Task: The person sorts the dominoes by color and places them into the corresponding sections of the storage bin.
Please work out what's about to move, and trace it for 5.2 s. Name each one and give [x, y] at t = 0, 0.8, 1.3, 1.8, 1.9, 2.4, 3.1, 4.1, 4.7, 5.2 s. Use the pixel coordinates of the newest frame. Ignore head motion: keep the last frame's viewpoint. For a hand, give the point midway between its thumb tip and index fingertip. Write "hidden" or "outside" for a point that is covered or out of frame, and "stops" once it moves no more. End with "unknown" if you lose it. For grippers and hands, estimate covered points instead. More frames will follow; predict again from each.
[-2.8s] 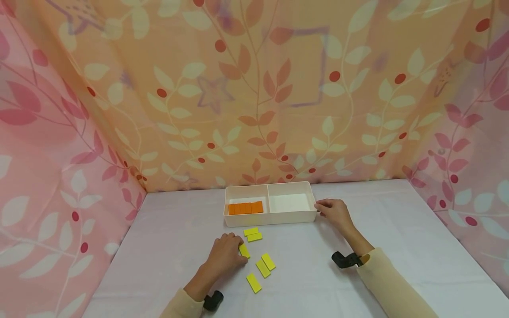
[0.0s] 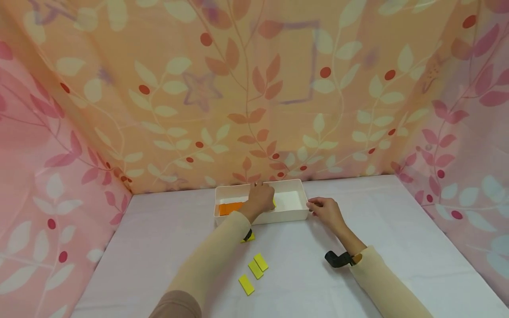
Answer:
left hand: [271, 205] [270, 206] [273, 200] [254, 197] [252, 199] [250, 215] [240, 237] [244, 239] [241, 239] [240, 242]

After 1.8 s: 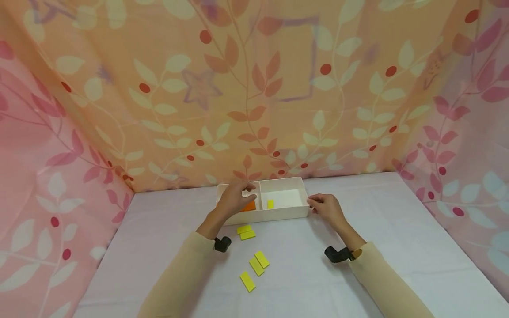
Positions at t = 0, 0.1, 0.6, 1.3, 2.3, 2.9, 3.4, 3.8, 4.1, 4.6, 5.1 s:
yellow domino: [244, 230] [244, 230] [244, 230] [247, 229] [244, 235] [243, 236] [241, 237] [241, 236] [244, 232] [246, 207] [254, 191]
left hand: [255, 195] [253, 197] [250, 213] [241, 234] [245, 236] [242, 237] [241, 240] [241, 240] [245, 235] [246, 210] [255, 195]

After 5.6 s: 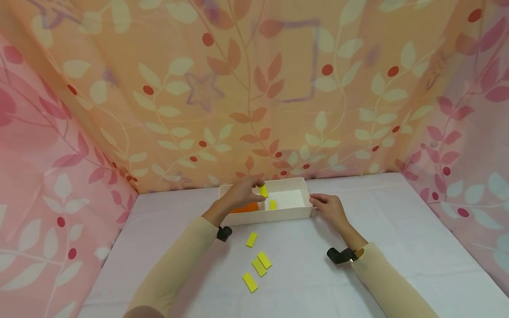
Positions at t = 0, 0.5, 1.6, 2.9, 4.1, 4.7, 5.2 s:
yellow domino: [263, 191] [272, 196] [282, 202] [278, 205] stops
left hand: [264, 193] [272, 198] [280, 204] [275, 201] [257, 238] [250, 243] [249, 243]

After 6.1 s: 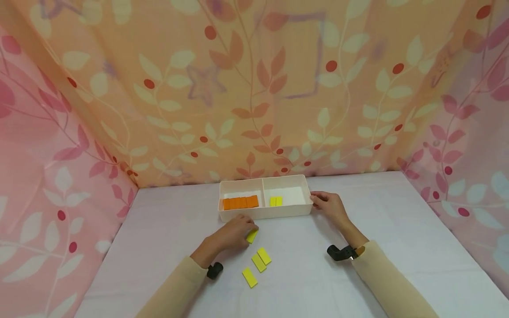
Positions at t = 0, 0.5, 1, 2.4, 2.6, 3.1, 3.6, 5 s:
yellow domino: [252, 236] [252, 236] [254, 236] [268, 198] [269, 195] [274, 194] [278, 196] [285, 202]
left hand: [252, 239] [252, 239] [254, 239] [269, 201] [270, 198] [275, 197] [279, 200] [284, 204]

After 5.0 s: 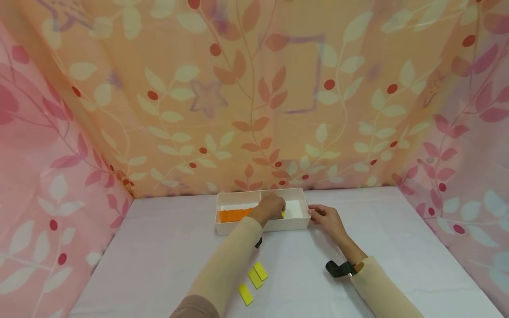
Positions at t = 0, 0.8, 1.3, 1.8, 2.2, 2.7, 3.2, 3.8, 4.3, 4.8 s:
left hand: [282, 216] [278, 215] [277, 206] [268, 213] [263, 231] [266, 265] [264, 281] [264, 278] [261, 278] [265, 276]

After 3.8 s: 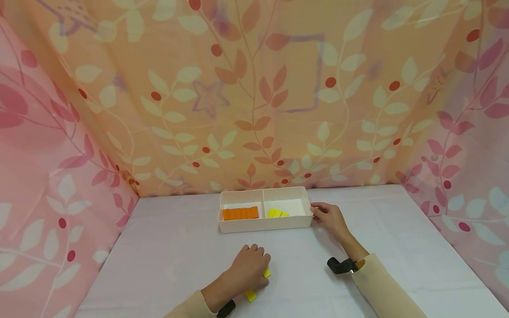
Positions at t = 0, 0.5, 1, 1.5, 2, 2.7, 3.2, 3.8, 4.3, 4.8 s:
yellow domino: [266, 273] [266, 272] [268, 272] [269, 272] [267, 270] [264, 243] [267, 225] [271, 209] [275, 202] [280, 201]
left hand: [266, 276] [264, 275] [268, 273] [267, 272] [265, 273] [266, 248] [269, 228] [272, 212] [276, 205] [279, 208]

